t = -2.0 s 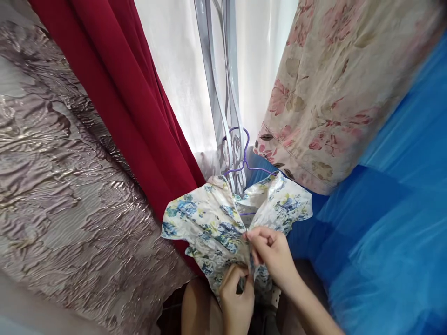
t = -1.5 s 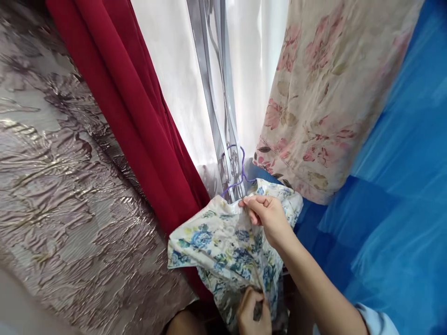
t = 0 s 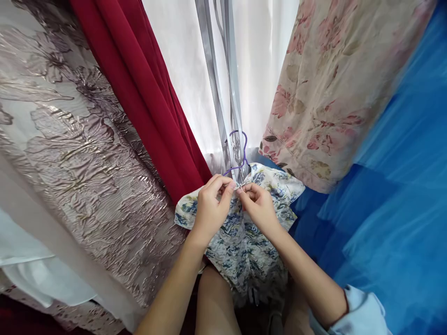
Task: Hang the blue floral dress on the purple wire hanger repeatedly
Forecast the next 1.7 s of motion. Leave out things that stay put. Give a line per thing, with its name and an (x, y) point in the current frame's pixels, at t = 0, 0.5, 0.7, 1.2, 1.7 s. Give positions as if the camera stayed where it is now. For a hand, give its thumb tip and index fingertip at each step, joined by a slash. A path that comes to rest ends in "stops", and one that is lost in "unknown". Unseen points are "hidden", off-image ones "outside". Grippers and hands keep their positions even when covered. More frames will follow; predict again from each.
blue floral dress: (239, 234) (235, 226) (232, 228) (265, 226) (275, 263)
left hand: (235, 185)/(237, 190) (196, 166)/(198, 167) (175, 184)/(176, 186) (237, 225)/(238, 231) (280, 240)/(285, 250)
right hand: (238, 190)/(241, 196) (244, 220)/(252, 230) (251, 241)/(259, 253) (267, 252)/(272, 261) (275, 281)/(267, 265)

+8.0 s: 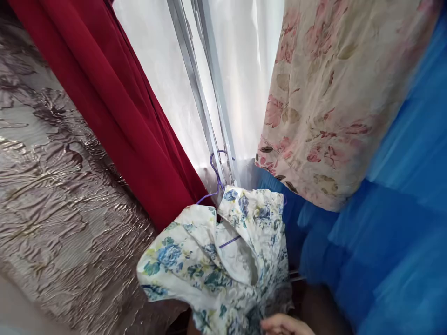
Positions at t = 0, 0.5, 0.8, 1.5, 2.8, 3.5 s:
blue floral dress: hidden (219, 264) (218, 265) (228, 254) (224, 273) (226, 268)

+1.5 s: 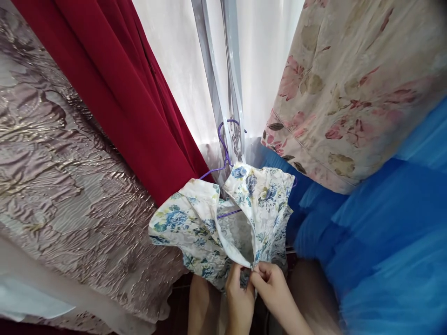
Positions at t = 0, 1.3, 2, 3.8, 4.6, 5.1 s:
blue floral dress: (227, 228) (228, 243) (226, 240) (242, 254) (238, 232) (239, 242)
left hand: (250, 274)/(249, 267) (221, 197)/(222, 203) (165, 232)/(167, 246) (172, 274)/(169, 263) (169, 191)/(163, 191) (174, 205)/(177, 206)
right hand: (252, 274)/(260, 284) (229, 204)/(231, 215) (255, 280)/(262, 287) (273, 176)/(265, 175) (273, 189)/(267, 187) (307, 176)/(293, 180)

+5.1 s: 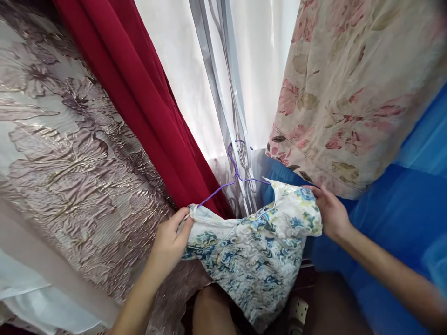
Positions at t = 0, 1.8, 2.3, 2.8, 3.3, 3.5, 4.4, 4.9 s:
blue floral dress: (253, 251) hidden (247, 253) (241, 237) (241, 246) (245, 251) (246, 239) (244, 241)
purple wire hanger: (236, 189) hidden (252, 180) stops

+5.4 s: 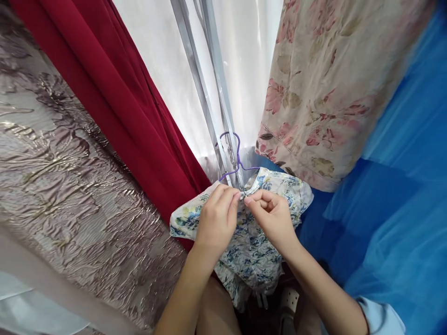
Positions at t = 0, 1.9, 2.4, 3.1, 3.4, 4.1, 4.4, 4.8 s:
blue floral dress: (243, 237) (265, 238) (276, 235) (296, 294) (286, 288) (232, 257) (233, 252) (235, 250)
left hand: (238, 196)/(243, 195) (242, 247)/(242, 244) (283, 262)/(282, 258) (269, 297)/(269, 293) (235, 291)/(227, 308) (173, 228)/(183, 226) (177, 213)/(185, 208) (178, 214)/(179, 210)
right hand: (244, 197)/(249, 208) (265, 263)/(269, 273) (278, 279)/(272, 262) (309, 281)/(297, 258) unknown

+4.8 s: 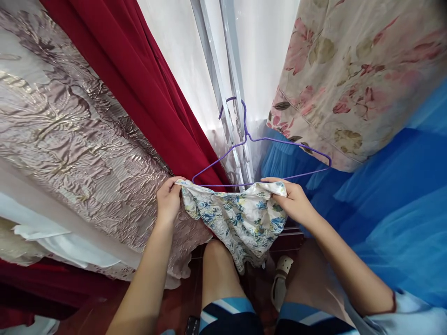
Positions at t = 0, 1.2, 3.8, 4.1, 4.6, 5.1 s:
blue floral dress: (237, 219) (246, 218) (165, 241) (192, 232) (222, 222) (228, 205)
purple wire hanger: (251, 156) (251, 156) hidden hidden (235, 152) (235, 152)
left hand: (183, 183)/(184, 179) (218, 161)/(219, 158) unknown
right hand: (273, 193)/(261, 185) (273, 201)/(263, 204) (256, 252)/(248, 256) (272, 261)/(263, 268) (256, 243)/(252, 234) (250, 215)/(254, 221)

